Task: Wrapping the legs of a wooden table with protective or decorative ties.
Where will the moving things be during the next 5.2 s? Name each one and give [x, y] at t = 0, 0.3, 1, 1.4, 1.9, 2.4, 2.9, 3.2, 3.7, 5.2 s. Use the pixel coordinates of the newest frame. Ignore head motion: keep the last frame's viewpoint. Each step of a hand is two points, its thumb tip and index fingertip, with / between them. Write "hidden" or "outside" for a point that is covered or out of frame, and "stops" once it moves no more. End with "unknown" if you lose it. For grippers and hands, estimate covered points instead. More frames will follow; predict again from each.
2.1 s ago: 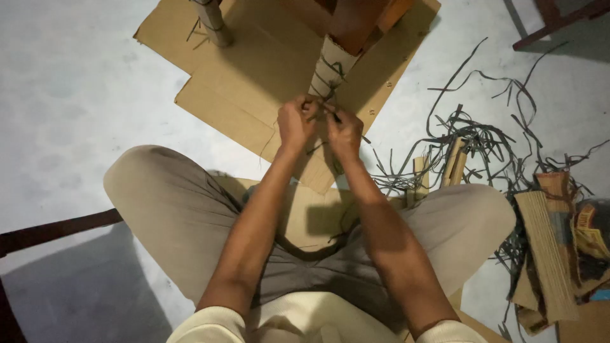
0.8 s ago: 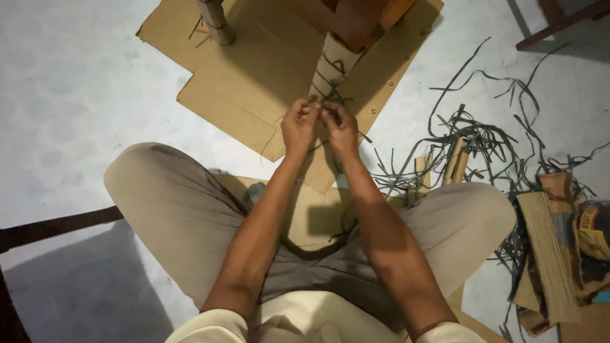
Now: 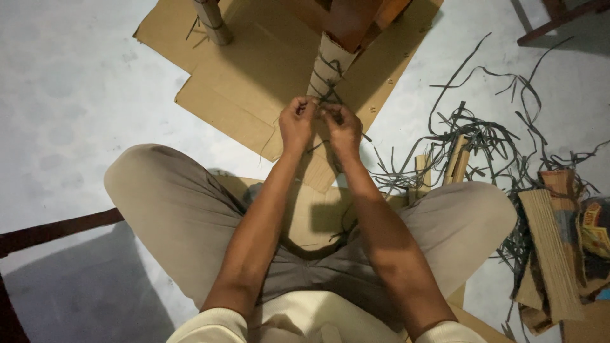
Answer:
dark green plastic tie: [320, 102] [321, 101] [321, 98] [323, 95] [333, 79] stops
dark green plastic tie: hidden hidden hidden hidden hidden [388, 155] [372, 140] [360, 142] [349, 138] [328, 94]
left hand: [313, 101]/[315, 102] [311, 97]/[311, 98] [316, 96]/[319, 93] [312, 103]/[316, 96] [333, 133]/[332, 130] [345, 153]/[345, 153] [368, 147]/[365, 148] [356, 134]/[360, 137] [313, 109]/[317, 109] [310, 93]/[311, 99]
right hand: [325, 112]/[326, 107] [332, 114]/[333, 113] [319, 117]/[322, 116] [329, 126]/[330, 118] [362, 148]/[362, 144] [384, 166]/[385, 166] [377, 147]/[379, 143] [366, 146]/[366, 144] [370, 142]/[369, 143] [348, 98]/[347, 102]

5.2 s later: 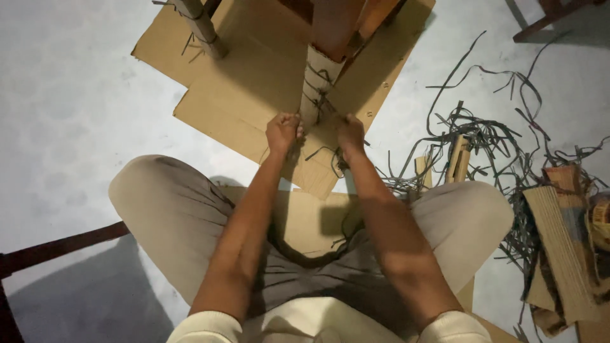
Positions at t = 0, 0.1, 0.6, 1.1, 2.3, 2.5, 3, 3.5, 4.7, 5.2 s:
dark green plastic tie: [316, 114] [318, 117] [321, 135] [318, 139] [315, 127] [312, 127] [310, 126] [312, 122] stops
left hand: [298, 115]/[299, 120] [299, 118]/[300, 119] [314, 128]/[316, 129] [319, 130]/[320, 130] [312, 135]/[313, 131] [309, 132]/[308, 129] [308, 124]/[309, 126] [302, 120]/[307, 118] [302, 129]/[303, 126] [294, 122]/[292, 126]
right hand: [337, 117]/[336, 120] [338, 121]/[338, 122] [330, 136]/[327, 137] [315, 147]/[318, 150] [322, 126]/[324, 124] [319, 125]/[318, 120] [316, 127]/[315, 122] [316, 123]/[317, 122] [327, 127]/[323, 121] [333, 114]/[336, 113]

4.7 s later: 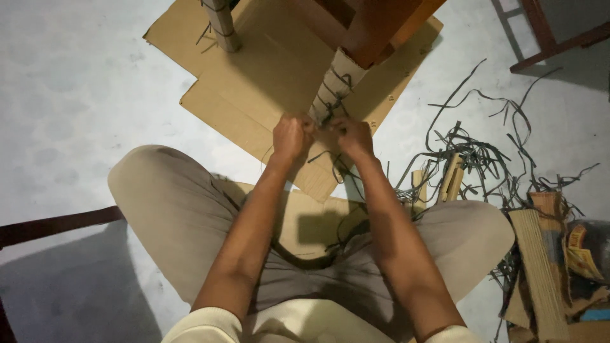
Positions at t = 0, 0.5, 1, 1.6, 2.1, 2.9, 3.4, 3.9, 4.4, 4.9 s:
right hand: [336, 130]/[332, 124] [342, 118]/[345, 118] [336, 130]/[334, 126] [324, 133]/[321, 124] [320, 129]/[322, 122] [320, 130]/[321, 128] [322, 132]/[323, 126] [319, 135]/[317, 128] [318, 131]/[319, 125] [321, 136]/[323, 131]

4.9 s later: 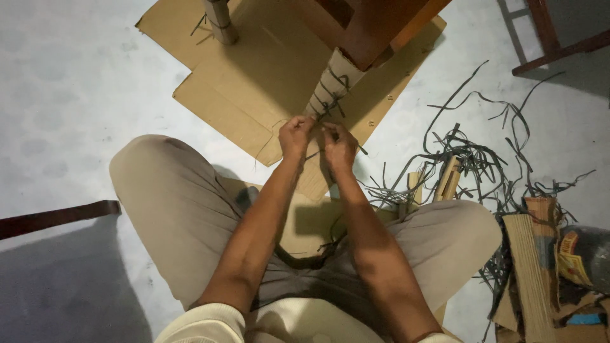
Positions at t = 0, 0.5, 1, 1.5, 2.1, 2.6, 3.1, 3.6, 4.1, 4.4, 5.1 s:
dark green plastic tie: [317, 117] [315, 115] [314, 117] [332, 110] stops
dark green plastic tie: hidden hidden hidden hidden [387, 170] [383, 175] [370, 177] [345, 171] [334, 182] [336, 181] [367, 164]
left hand: [312, 117]/[313, 121] [305, 111]/[309, 117] [304, 109]/[309, 114] [320, 152]/[320, 155] [334, 169]/[332, 170] [336, 172]/[333, 173] [334, 171]/[333, 173] [334, 162]/[337, 172] [341, 162]/[343, 162] [339, 149]/[340, 143] [349, 138]/[356, 128]
right hand: [325, 128]/[328, 123] [336, 132]/[337, 127] [329, 145]/[328, 143] [327, 159]/[325, 158] [385, 175]/[384, 174] [382, 192]/[384, 180] [375, 182]/[374, 180] [349, 175]/[343, 174] [318, 196]/[319, 195] [318, 200]/[317, 204] [394, 170]/[386, 171]

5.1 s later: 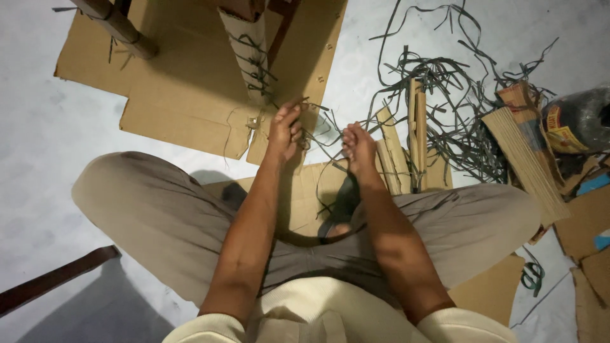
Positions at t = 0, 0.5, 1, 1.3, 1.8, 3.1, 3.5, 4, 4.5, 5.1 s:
dark green plastic tie: [326, 129] [326, 140] [339, 139] [340, 133] [340, 118] [291, 110] [271, 115] [260, 127] [257, 131] [262, 122]
left hand: [297, 110]/[301, 97] [321, 125]/[327, 121] [328, 154]/[328, 148] [317, 145]/[317, 142] [285, 121]/[287, 119] [235, 105]/[234, 99] [231, 107]/[245, 113] [241, 116]/[253, 120] [238, 120]/[242, 120] [244, 120]/[248, 124]
right hand: [356, 125]/[349, 128] [354, 109]/[325, 116] [371, 107]/[364, 107] [385, 105]/[378, 103] [399, 108]/[394, 108] [327, 113]/[325, 115] [304, 111]/[302, 111] [264, 122]/[269, 118] [267, 128]/[270, 124] [273, 120]/[269, 114]

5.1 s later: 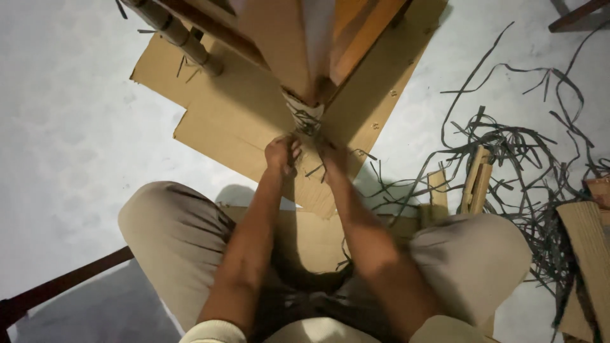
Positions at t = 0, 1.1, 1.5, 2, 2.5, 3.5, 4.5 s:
dark green plastic tie: [308, 141] [304, 145] [303, 137] [294, 121] [292, 122] [308, 128] [304, 121]
left hand: [292, 136]/[295, 141] [301, 145]/[302, 144] [305, 148]/[308, 146] [303, 144]/[303, 144] [298, 146]/[299, 146] [310, 134]/[311, 135] [302, 134]/[305, 134]
right hand: [319, 141]/[316, 134] [305, 158]/[306, 156] [299, 165]/[298, 166] [323, 150]/[324, 147] [338, 114]/[337, 107] [317, 140]/[316, 143] [306, 126]/[310, 120]

